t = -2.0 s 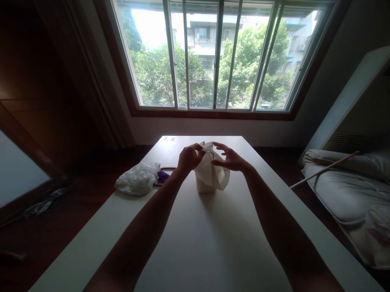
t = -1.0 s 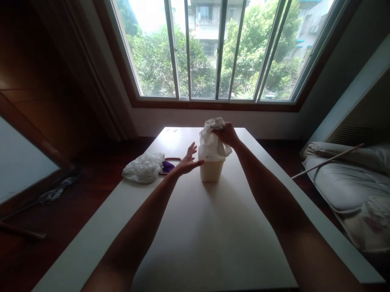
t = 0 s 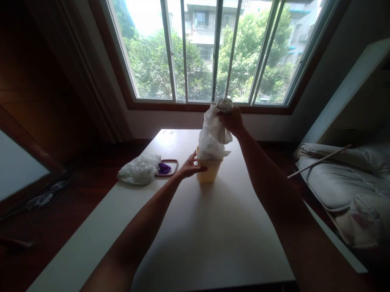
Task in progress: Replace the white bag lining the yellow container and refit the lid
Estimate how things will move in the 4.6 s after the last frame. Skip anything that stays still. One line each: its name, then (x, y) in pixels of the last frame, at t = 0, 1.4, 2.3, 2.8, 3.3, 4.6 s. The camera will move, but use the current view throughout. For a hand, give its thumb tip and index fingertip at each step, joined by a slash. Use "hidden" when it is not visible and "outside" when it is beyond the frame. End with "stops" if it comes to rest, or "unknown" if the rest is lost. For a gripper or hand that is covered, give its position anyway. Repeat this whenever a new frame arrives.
white plastic liner bag: (214, 135) (233, 121) (221, 144) (216, 148) (212, 154) (213, 174)
yellow plastic container: (208, 169) (197, 151) (191, 147) (190, 148) (191, 149) (191, 152)
left hand: (206, 169)/(202, 149) (200, 154)/(190, 142) (197, 149)/(179, 140) (199, 153)/(189, 142) (192, 148)/(181, 140) (188, 156)/(187, 155)
right hand: (219, 112)/(220, 113) (241, 88)/(240, 82) (227, 120)/(226, 119) (221, 125)/(220, 123) (215, 132)/(214, 130) (226, 151)/(225, 152)

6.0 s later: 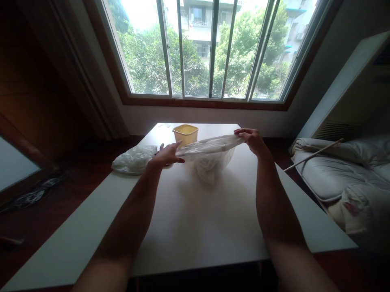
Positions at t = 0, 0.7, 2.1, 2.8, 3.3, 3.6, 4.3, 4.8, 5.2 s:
white plastic liner bag: (211, 159) (209, 159) (205, 171) (204, 170) (204, 170) (203, 169) (207, 167) (207, 165) (207, 164)
left hand: (184, 160)/(183, 142) (173, 142)/(168, 147) (207, 152)/(204, 157) (202, 161)/(207, 160) (209, 160)/(206, 153) (207, 156)/(204, 144) (207, 153)/(210, 148) (204, 147)/(203, 145) (205, 145)/(204, 146)
right hand: (240, 135)/(234, 134) (241, 142)/(235, 140) (209, 150)/(209, 148) (204, 149)/(205, 147) (206, 143)/(208, 144) (206, 142)/(208, 143) (207, 142)/(207, 144) (207, 150)/(206, 137) (212, 148)/(207, 139)

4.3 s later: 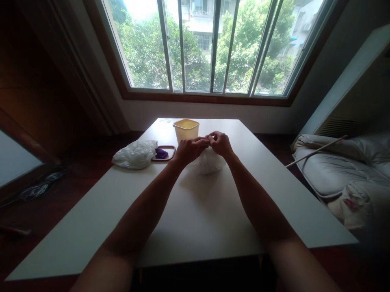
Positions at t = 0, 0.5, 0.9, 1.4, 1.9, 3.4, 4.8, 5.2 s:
white plastic liner bag: (207, 161) (207, 160) (207, 158) (207, 157) (207, 157) (206, 153) stops
left hand: (208, 146)/(210, 141) (204, 140)/(203, 139) (206, 139)/(205, 139) (205, 139)/(205, 137) (202, 137)/(203, 134) (197, 139)/(190, 146) (193, 139)/(185, 146) (191, 138)/(184, 146)
right hand: (208, 136)/(208, 137) (208, 144)/(207, 130) (213, 142)/(208, 132) (212, 140)/(209, 134) (208, 141)/(205, 133) (222, 127)/(224, 134) (232, 131)/(232, 136) (234, 132)/(234, 136)

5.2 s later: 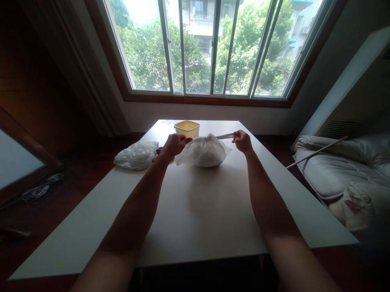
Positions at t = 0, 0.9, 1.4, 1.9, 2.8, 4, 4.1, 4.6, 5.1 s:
white plastic liner bag: (207, 152) (206, 153) (205, 159) (203, 160) (201, 157) (206, 160) (206, 159) (210, 146) (213, 149)
left hand: (192, 139)/(185, 146) (187, 133)/(186, 134) (208, 142)/(204, 131) (198, 136)/(198, 138) (186, 132)/(188, 132) (198, 155)/(196, 153) (198, 153)/(195, 149) (200, 147)/(190, 130) (204, 153)/(196, 136)
right hand: (234, 133)/(234, 137) (236, 127)/(235, 131) (204, 135)/(203, 136) (199, 158)/(200, 149) (204, 158)/(203, 141) (204, 153)/(207, 153) (205, 151)/(208, 152) (209, 136)/(212, 137) (213, 139)/(215, 140)

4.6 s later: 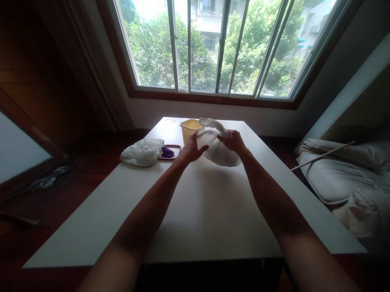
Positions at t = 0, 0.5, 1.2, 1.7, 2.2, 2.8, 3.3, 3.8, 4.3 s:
white plastic liner bag: (219, 147) (222, 150) (226, 146) (248, 138) (256, 137) (252, 143) stops
yellow plastic container: (191, 131) (191, 131) (191, 131) (191, 131) (191, 131) (191, 131) (191, 131) (201, 132) (201, 133)
left hand: (208, 147)/(198, 130) (212, 154)/(204, 136) (211, 153)/(202, 136) (207, 150)/(204, 142) (204, 148)/(202, 150) (202, 146)/(201, 149) (199, 136)/(198, 133) (199, 132)/(198, 125) (201, 130)/(201, 129)
right hand: (218, 137)/(220, 137) (222, 140)/(223, 141) (233, 136)/(234, 136) (253, 131)/(255, 130) (261, 129)/(265, 129) (254, 127)/(261, 122) (229, 132)/(228, 136) (225, 135)/(224, 138) (226, 136)/(225, 138)

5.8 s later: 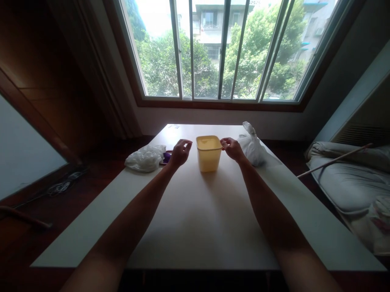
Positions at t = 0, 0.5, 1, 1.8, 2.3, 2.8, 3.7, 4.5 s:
purple cloth: (166, 157) (166, 155) (176, 151) (203, 139) (203, 143) (207, 149) (208, 155) (208, 152)
left hand: (190, 144)/(192, 144) (180, 155)/(174, 160) (179, 147)/(178, 153) (199, 137)/(199, 134) (200, 143)/(198, 139) (210, 148)/(205, 142) (207, 149)/(206, 148) (206, 150)/(205, 146)
right hand: (222, 140)/(221, 141) (222, 139)/(220, 141) (223, 138)/(221, 140) (210, 142)/(210, 135) (213, 138)/(213, 141) (213, 134)/(215, 141) (209, 142)/(207, 141) (214, 147)/(214, 143)

